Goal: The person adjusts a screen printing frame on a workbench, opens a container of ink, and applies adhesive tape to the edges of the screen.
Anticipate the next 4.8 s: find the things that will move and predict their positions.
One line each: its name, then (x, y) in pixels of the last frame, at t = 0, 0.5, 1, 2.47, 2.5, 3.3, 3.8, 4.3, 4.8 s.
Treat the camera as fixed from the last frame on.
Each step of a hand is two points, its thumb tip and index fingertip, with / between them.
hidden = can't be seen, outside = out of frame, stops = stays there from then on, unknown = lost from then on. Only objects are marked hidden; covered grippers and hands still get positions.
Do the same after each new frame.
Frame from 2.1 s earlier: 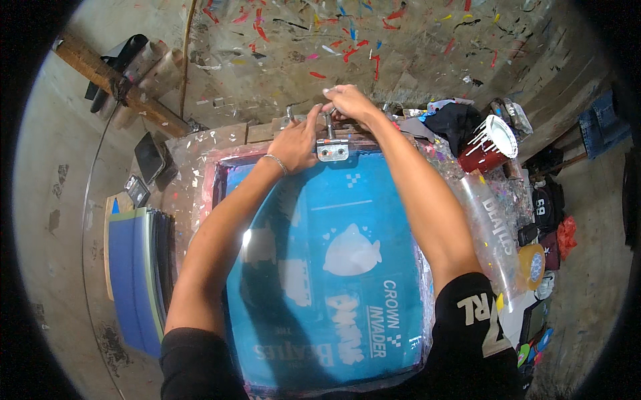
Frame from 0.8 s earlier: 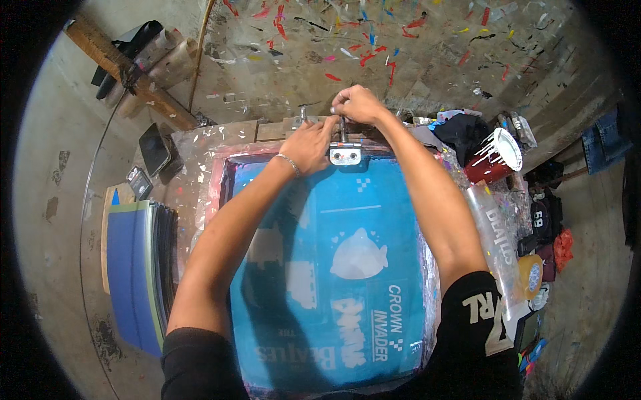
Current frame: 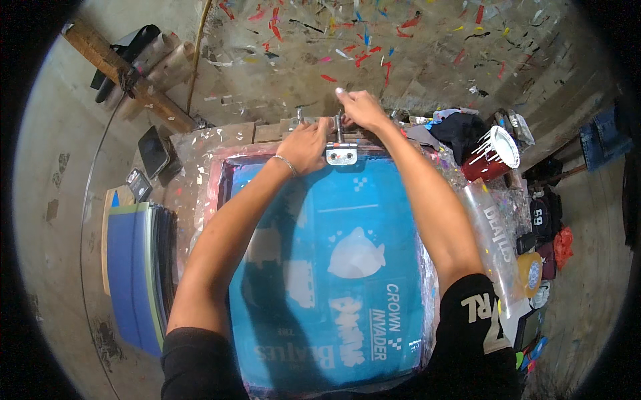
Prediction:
right hand: (340, 91)/(344, 105) (352, 78)/(352, 96) (338, 95)/(343, 109) (331, 111)/(338, 122) (330, 111)/(338, 123) (323, 116)/(343, 128) (327, 116)/(343, 118) (329, 118)/(341, 117) (332, 118)/(338, 115)

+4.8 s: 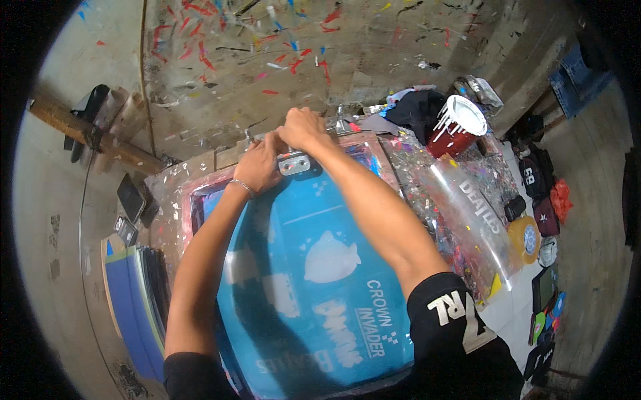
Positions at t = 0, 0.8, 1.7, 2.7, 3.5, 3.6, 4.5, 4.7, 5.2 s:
blue screen printing frame: (303, 276) (303, 276) (303, 276) (303, 276) (311, 282) (314, 300) (316, 309) (317, 312) (314, 315)
left hand: (275, 172)/(277, 136) (286, 169)/(270, 129) (290, 172)/(275, 131) (282, 174)/(272, 132) (235, 357)/(204, 331) (230, 356)/(202, 331) (229, 356)/(203, 329) (229, 359)/(204, 330) (227, 353)/(200, 329)
right hand: (286, 130)/(292, 124) (274, 127)/(275, 128) (282, 121)/(295, 137) (277, 130)/(289, 121) (430, 324)/(436, 302) (426, 345)/(436, 320) (433, 345)/(432, 326) (434, 345)/(432, 327) (416, 350)/(423, 329)

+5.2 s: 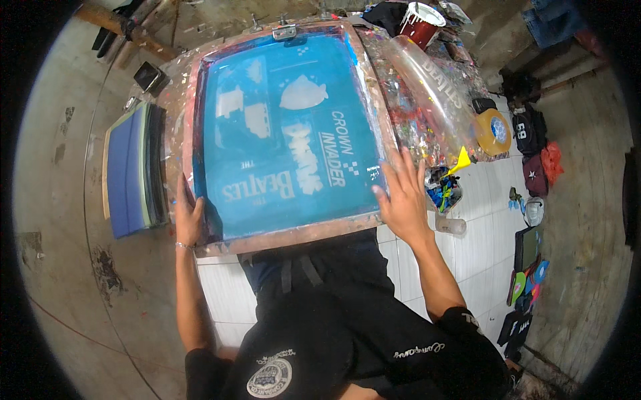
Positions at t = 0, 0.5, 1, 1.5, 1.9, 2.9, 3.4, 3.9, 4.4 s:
metal clamp screw: (282, 22) (282, 22) (282, 22) (282, 22) (282, 22) (300, 19) (301, 24) (299, 22) (337, 22)
left hand: (200, 198)/(182, 172) (203, 196)/(182, 171) (213, 223)/(188, 194) (201, 225)/(182, 195) (202, 225)/(183, 196) (215, 222)/(194, 204) (218, 223)/(198, 202) (224, 222)/(202, 199) (227, 223)/(203, 195)
right hand: (379, 189)/(384, 162) (335, 215)/(346, 180) (384, 202)/(401, 166) (405, 195)/(399, 177) unknown

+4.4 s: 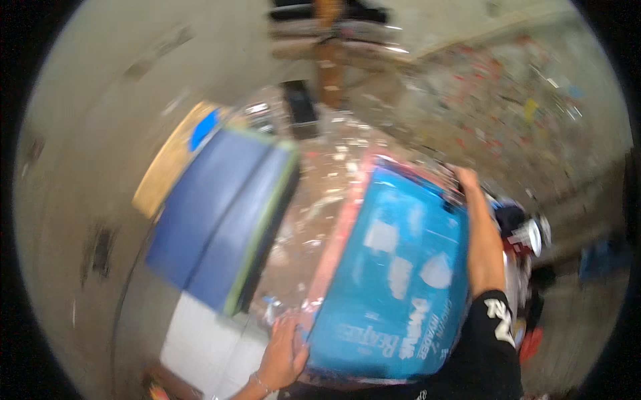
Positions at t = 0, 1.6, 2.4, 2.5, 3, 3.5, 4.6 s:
open can of gray ink: hidden (508, 378) (487, 367) (499, 366) (467, 374) (467, 382) (469, 398)
left hand: (302, 350)/(283, 315) (266, 319)/(244, 286) outside/(485, 377) outside/(500, 376) outside/(501, 369) outside/(490, 371) outside/(497, 387)
right hand: (431, 159)/(434, 166) (446, 184)/(453, 180) (485, 398)/(480, 381) (495, 398)/(487, 375) (462, 386)/(461, 370) outside/(500, 399) outside

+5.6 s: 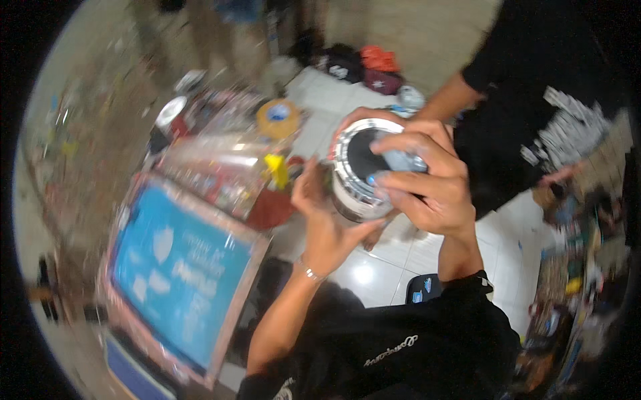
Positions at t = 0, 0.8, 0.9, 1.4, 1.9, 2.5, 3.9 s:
left hand: (379, 226)/(307, 174) (278, 283)/(264, 265) (253, 305)/(238, 291) (241, 332)/(206, 320) (235, 360)/(220, 353) stops
right hand: (388, 195)/(383, 180) (312, 251)/(306, 239) (307, 245)/(300, 234) (259, 267)/(249, 259) (265, 291)/(244, 286) (261, 292)/(243, 287) (261, 297)/(243, 289)

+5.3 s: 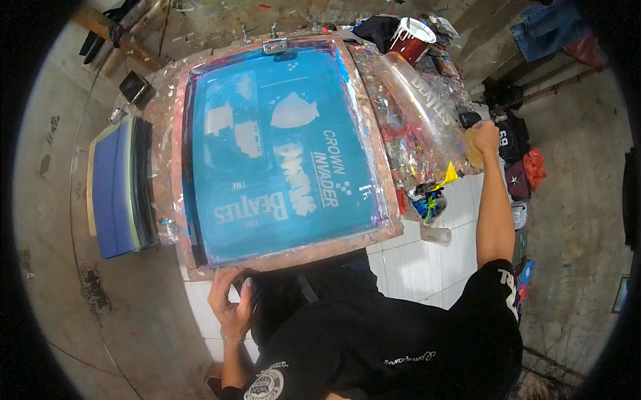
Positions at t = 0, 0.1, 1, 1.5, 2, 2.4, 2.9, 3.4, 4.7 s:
roll of tan adhesive tape: (475, 148) (482, 148) (420, 267) (390, 272) (368, 282) (354, 282) (348, 280) (348, 280) (317, 284)
left hand: (247, 280)/(241, 269) (246, 279)/(241, 269) (360, 274)/(363, 259) (372, 290)/(371, 261) (352, 294)/(353, 279) (333, 296)/(330, 288) (324, 290)/(322, 288) (324, 296)/(326, 288) (299, 292)/(295, 289)
right hand: (474, 129)/(477, 128) (484, 133)/(486, 129) (438, 272)/(438, 267) (402, 285)/(402, 277) (372, 299)/(377, 290) (352, 304)/(356, 288) (344, 298)/(347, 280) (347, 297)/(350, 276) (323, 296)/(329, 282)

